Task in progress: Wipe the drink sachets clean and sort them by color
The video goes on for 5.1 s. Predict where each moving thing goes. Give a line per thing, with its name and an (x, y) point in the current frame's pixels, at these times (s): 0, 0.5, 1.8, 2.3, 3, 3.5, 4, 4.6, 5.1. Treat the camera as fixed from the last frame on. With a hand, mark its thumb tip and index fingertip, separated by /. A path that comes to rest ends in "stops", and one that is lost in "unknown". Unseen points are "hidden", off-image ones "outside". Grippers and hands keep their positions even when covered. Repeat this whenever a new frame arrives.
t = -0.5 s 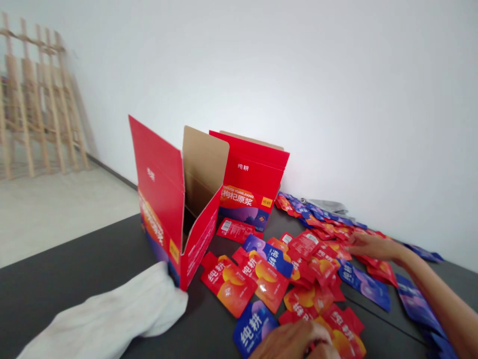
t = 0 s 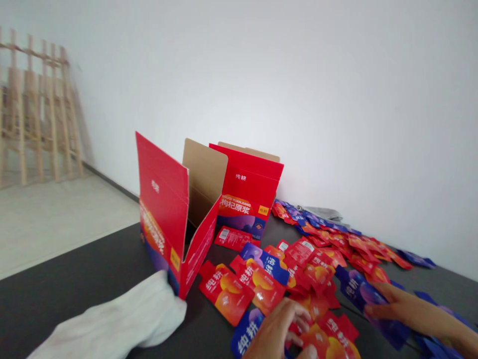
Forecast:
blue drink sachet: (371, 304) (284, 319) (281, 316) (277, 337) (281, 330) (307, 286) (307, 289) (302, 302) (291, 308)
blue drink sachet: hidden hidden (318, 227) (284, 320) (285, 333) (310, 288) (312, 290) (307, 304) (295, 310)
left hand: outside/(312, 326) (285, 288)/(297, 290) (282, 283)/(298, 295) (295, 308)/(291, 303) (302, 339)/(305, 316) (299, 311)/(284, 280) (288, 300)/(288, 283) (291, 308)/(293, 290) (291, 321)/(293, 299)
right hand: (366, 309)/(365, 307) (311, 354)/(302, 351) (329, 227)/(328, 229) unknown

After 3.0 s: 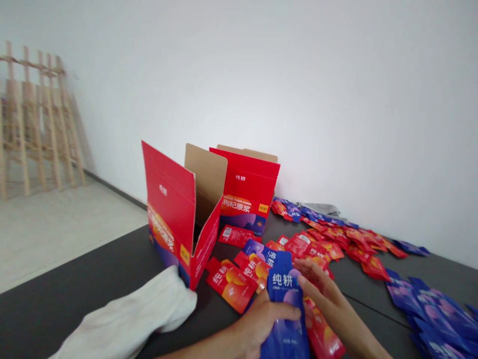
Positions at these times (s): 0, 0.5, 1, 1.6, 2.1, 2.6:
blue drink sachet: (282, 314) (306, 275) (305, 277) (302, 290) (291, 295) (297, 310)
blue drink sachet: (285, 314) (307, 275) (308, 276) (304, 290) (294, 295) (302, 311)
left hand: (300, 318)/(303, 299) (297, 294)/(284, 270) (287, 286)/(287, 271) (291, 293)/(292, 278) (291, 304)/(292, 286) (304, 328)/(299, 298)
right hand: (298, 281)/(295, 275) (321, 263)/(315, 259) (318, 279)/(313, 275) (318, 304)/(317, 303) (302, 310)/(294, 300) (319, 329)/(308, 317)

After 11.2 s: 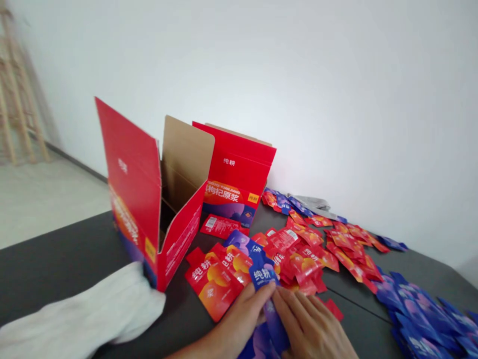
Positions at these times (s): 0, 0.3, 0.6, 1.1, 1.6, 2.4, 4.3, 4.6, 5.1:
blue drink sachet: (267, 304) (262, 305) (262, 304) (264, 305) (264, 309) (255, 308) hidden hidden hidden
blue drink sachet: hidden hidden hidden (309, 206) (325, 319) (286, 307) (267, 311) (266, 311) hidden
blue drink sachet: hidden hidden hidden hidden hidden hidden hidden (321, 317) (271, 313)
left hand: (277, 281)/(282, 287) (280, 287)/(277, 282) (279, 280)/(280, 285) (273, 271)/(282, 284) (263, 260)/(292, 299) (277, 287)/(283, 291) (273, 276)/(285, 297) (277, 282)/(286, 300) (286, 328)/(288, 308)
right hand: (279, 334)/(269, 302) (305, 225)/(295, 216) (297, 213)/(298, 207) (322, 210)/(320, 209) (335, 274)/(320, 269) (290, 263)/(289, 267) unknown

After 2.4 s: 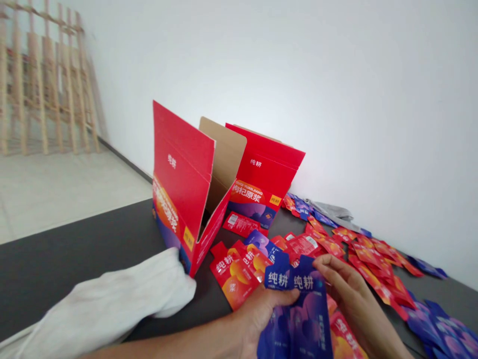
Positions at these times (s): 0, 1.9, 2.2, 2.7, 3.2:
blue drink sachet: (309, 314) (289, 315) (288, 314) hidden hidden
blue drink sachet: hidden hidden (352, 331) (295, 317) (294, 315)
left hand: (300, 292)/(305, 297) (296, 280)/(307, 304) (300, 286)/(308, 307) (310, 335)/(310, 315) (311, 301)/(310, 303)

